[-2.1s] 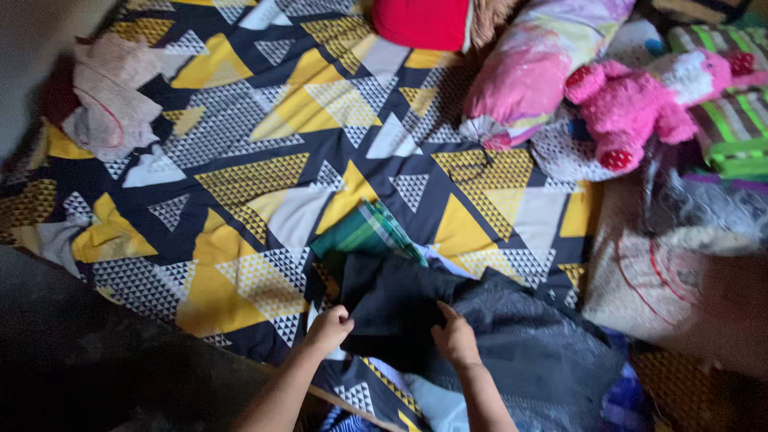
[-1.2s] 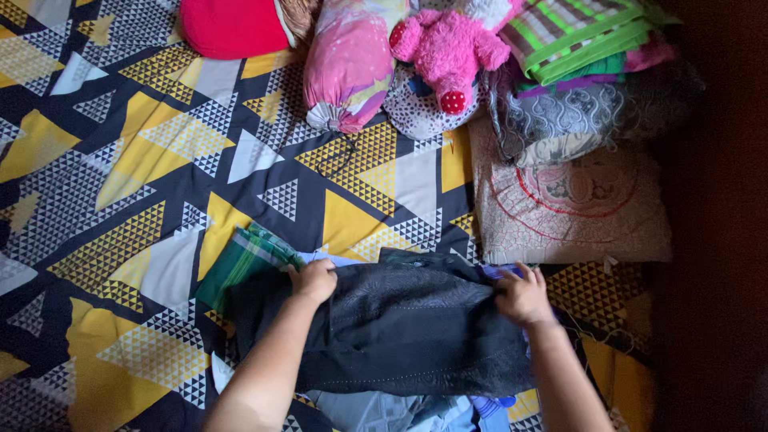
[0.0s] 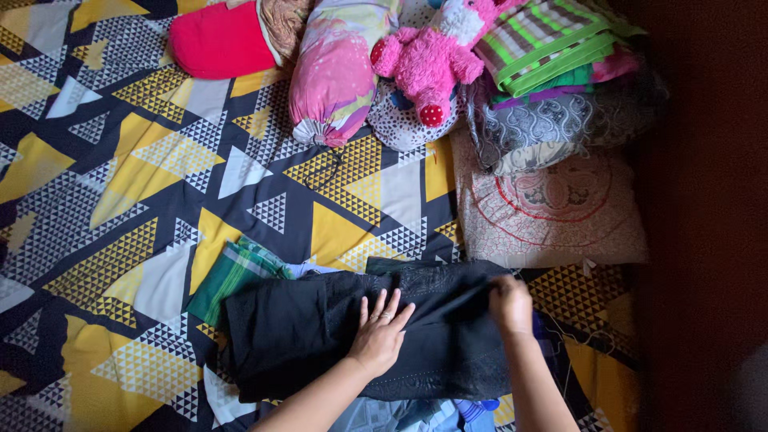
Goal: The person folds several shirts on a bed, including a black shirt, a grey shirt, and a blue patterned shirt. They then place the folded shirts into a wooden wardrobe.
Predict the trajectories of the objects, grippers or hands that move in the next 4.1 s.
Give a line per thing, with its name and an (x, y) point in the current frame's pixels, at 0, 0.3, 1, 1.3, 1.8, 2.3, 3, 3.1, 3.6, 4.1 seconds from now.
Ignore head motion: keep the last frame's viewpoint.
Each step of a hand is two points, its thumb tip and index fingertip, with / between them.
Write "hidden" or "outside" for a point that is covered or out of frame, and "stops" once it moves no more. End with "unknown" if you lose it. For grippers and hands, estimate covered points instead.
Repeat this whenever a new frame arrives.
black embroidered button shirt: (370, 334) (380, 330) (374, 333) (373, 333) (289, 325) (299, 329) (326, 322) (322, 320) (292, 335) (305, 326)
left hand: (402, 334)/(412, 305) (402, 353)/(417, 326) (407, 374)/(412, 334) (400, 372)/(404, 331) (261, 305)/(296, 300) (283, 319)/(268, 307) (257, 297)/(261, 304) (258, 293)/(252, 293) (305, 270)/(293, 260) (319, 275)/(300, 255)
right hand: (493, 293)/(494, 280) (507, 335)/(511, 326) (480, 324)/(494, 330) (499, 315)/(498, 311) (282, 336)/(304, 318) (340, 283)/(349, 271) (364, 261)/(376, 265) (362, 264)/(371, 266) (330, 322)/(307, 302) (351, 276)/(370, 268)

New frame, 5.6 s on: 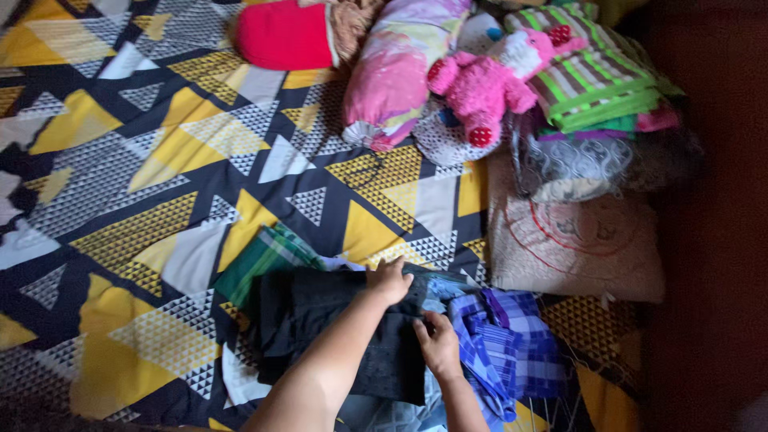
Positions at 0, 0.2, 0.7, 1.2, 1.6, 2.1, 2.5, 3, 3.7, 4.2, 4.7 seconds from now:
black embroidered button shirt: (354, 336) (354, 338) (356, 343) (351, 338) (346, 339) (437, 352) (395, 348) (396, 357) (428, 368) (450, 410) outside
left hand: (412, 277)/(402, 259) (411, 288)/(401, 278) (416, 289)/(410, 286) (404, 330)/(385, 292) (383, 353)/(361, 315) (465, 389)/(442, 350) (405, 354)/(412, 354) (361, 362)/(351, 346) (385, 324)/(442, 324) (383, 372)/(470, 370) (386, 396)/(425, 363)
right hand: (420, 324)/(424, 313) (420, 317)/(419, 306) (410, 327)/(414, 317) (437, 311)/(442, 313) (408, 322)/(427, 315) (535, 364)/(533, 355) (418, 338)/(436, 322) (427, 350)/(440, 334) outside/(394, 384) outside/(498, 414) outside

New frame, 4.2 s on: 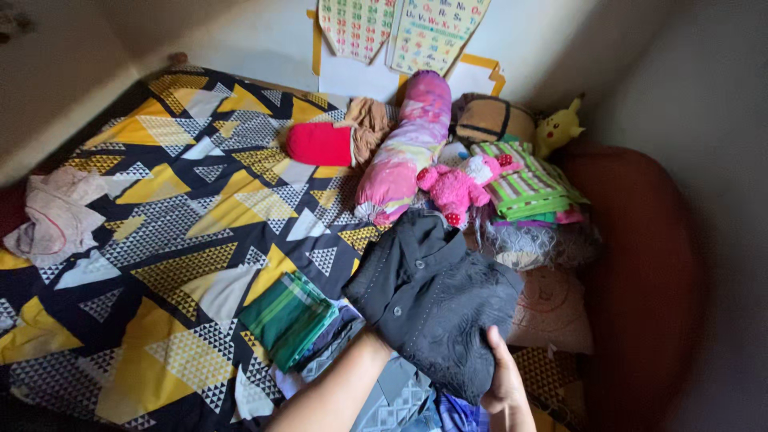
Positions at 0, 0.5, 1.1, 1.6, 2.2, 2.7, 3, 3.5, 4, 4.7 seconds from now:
black embroidered button shirt: (438, 300) (473, 317) (513, 379) outside hidden hidden hidden hidden hidden hidden
left hand: (407, 257)/(448, 262) (406, 277)/(424, 275) (449, 312)/(478, 320) outside unknown
right hand: (488, 330)/(466, 327) (527, 348)/(525, 322) outside/(585, 411) outside unknown

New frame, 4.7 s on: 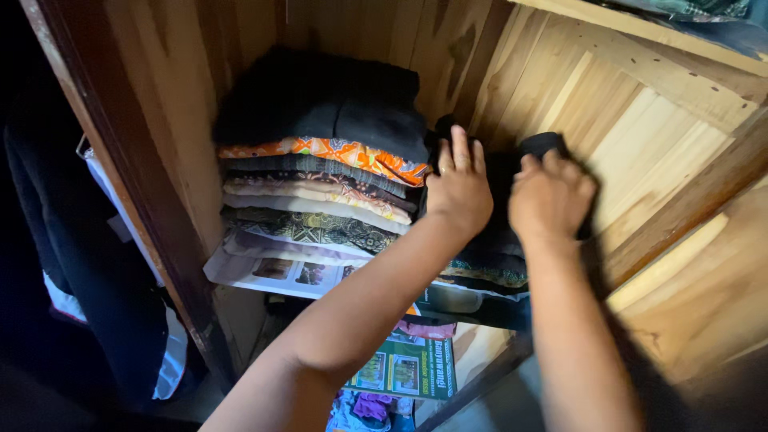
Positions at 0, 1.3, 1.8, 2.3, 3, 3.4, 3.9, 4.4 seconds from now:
black embroidered button shirt: (502, 198) (466, 183) (467, 203) (487, 202) (488, 189) (483, 180) (477, 183) (472, 189)
left hand: (478, 188)/(469, 146) (442, 256)/(418, 200) (418, 264)/(419, 219) (429, 236)/(443, 198) (442, 245)/(461, 197) (462, 254)/(474, 194) (484, 194)/(450, 164) (483, 202)/(448, 170)
right hand: (519, 178)/(531, 163) (430, 156)/(424, 137) (448, 178)/(437, 144) (524, 231)/(515, 199) (517, 218)/(521, 174) (479, 190)/(503, 174) (483, 172)/(503, 160) (479, 185)/(493, 176)

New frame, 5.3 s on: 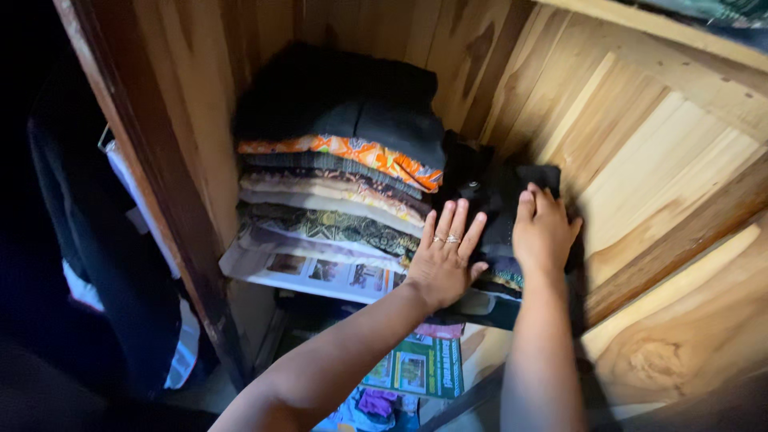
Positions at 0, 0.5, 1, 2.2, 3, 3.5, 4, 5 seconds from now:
black embroidered button shirt: (502, 206) (455, 216) hidden hidden hidden hidden hidden hidden
left hand: (487, 267)/(481, 211) (413, 330)/(405, 286) outside outside unknown
right hand: (524, 198)/(529, 188) (419, 324)/(431, 289) outside outside unknown

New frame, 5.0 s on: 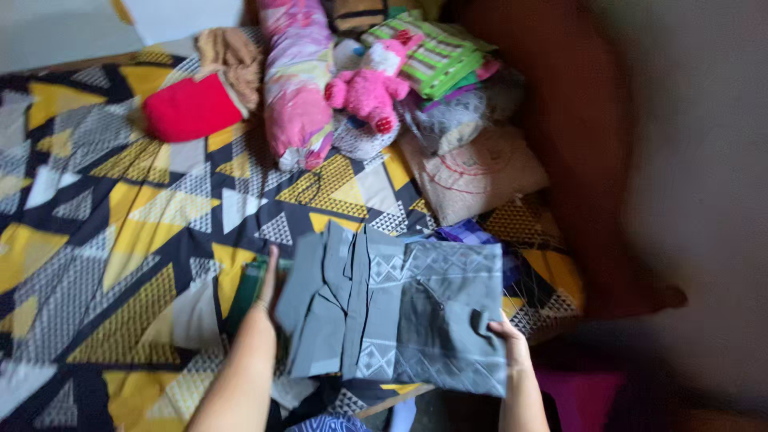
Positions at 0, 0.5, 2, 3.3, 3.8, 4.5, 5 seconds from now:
grey collared shirt with diamond pattern: (394, 310) (391, 300) (417, 288) (408, 284) (409, 252) (472, 311) (625, 417)
left hand: (284, 249)/(305, 255) (380, 300)/(358, 297) (431, 267)/(411, 256) (379, 320)/(376, 326) (357, 284)/(368, 292) (425, 249)/(467, 251) (573, 285)/(644, 314)
right hand: (494, 323)/(485, 316) (417, 297)/(438, 274) (475, 278)/(467, 274) (378, 331)/(382, 290) (435, 280)/(432, 277) (572, 314)/(536, 305) outside

